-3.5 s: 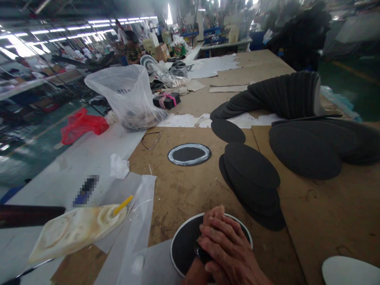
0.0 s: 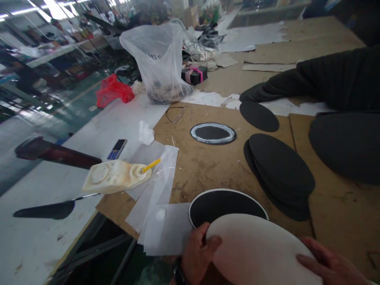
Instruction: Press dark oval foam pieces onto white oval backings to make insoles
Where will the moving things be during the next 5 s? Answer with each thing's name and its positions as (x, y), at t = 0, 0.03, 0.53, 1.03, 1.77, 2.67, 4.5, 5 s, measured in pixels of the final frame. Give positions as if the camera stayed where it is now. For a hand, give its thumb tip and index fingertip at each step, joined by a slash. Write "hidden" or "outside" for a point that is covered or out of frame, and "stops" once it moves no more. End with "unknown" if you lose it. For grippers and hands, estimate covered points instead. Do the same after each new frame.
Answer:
white oval backing: (261, 253) (254, 249) (228, 218) (223, 201) hidden hidden (227, 215) (227, 215)
dark oval foam piece with glue on one side: (213, 133) (213, 133) (213, 133) (213, 133) (212, 134) (211, 133) (235, 228) (230, 219)
left hand: (223, 236)/(222, 238) (216, 233)/(215, 234) (196, 211)/(191, 209) (190, 199)/(188, 199) unknown
right hand: (286, 245)/(281, 243) (286, 245)/(281, 243) (254, 206)/(256, 204) (252, 186)/(250, 185) (236, 136)/(235, 135) (235, 134)/(233, 135) (283, 237)/(281, 238) (271, 223)/(271, 224)

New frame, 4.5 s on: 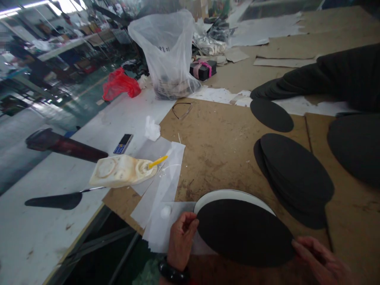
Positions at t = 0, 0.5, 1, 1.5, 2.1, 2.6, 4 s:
dark oval foam piece with glue on one side: (245, 232) (238, 222) (237, 220) (235, 219) stops
left hand: (200, 220)/(198, 220) (196, 211)/(191, 206) (196, 211)/(190, 204) (196, 212)/(191, 204) (200, 209)/(191, 202) (199, 210)/(191, 202) (198, 211)/(193, 205)
right hand: (297, 246)/(293, 245) (283, 230)/(283, 231) (281, 226)/(282, 228) (280, 225)/(282, 228) (279, 222)/(279, 226) (279, 223)/(280, 228) (277, 225)/(279, 230)

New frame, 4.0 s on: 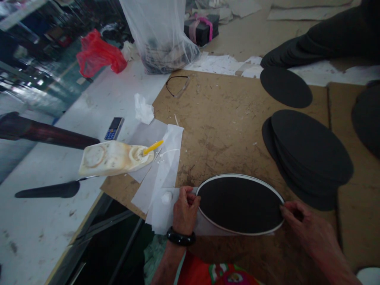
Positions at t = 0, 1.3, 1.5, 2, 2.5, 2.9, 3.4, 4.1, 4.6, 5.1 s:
left hand: (198, 196)/(193, 191) (231, 207)/(229, 185) unknown
right hand: (282, 207)/(283, 211) (283, 205)/(282, 211) (285, 205)/(283, 210) (285, 205)/(283, 210) (282, 208)/(277, 201) (244, 206)/(251, 184) (240, 205)/(249, 184) (244, 204)/(249, 184) (245, 202)/(249, 184) (204, 218)/(200, 196)

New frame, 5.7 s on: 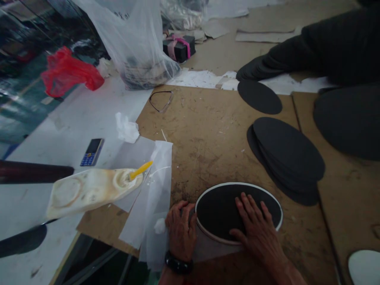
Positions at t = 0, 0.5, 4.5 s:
left hand: (191, 214)/(192, 207) (220, 216)/(215, 195) outside
right hand: (229, 226)/(233, 201) (248, 207)/(254, 185) outside

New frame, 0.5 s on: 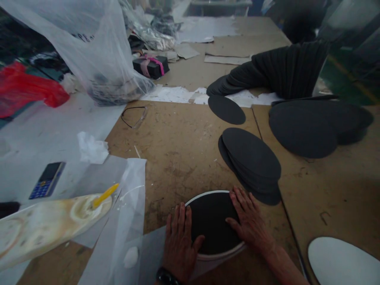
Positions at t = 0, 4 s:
left hand: (199, 231)/(191, 209) outside
right hand: (225, 217)/(228, 193) outside

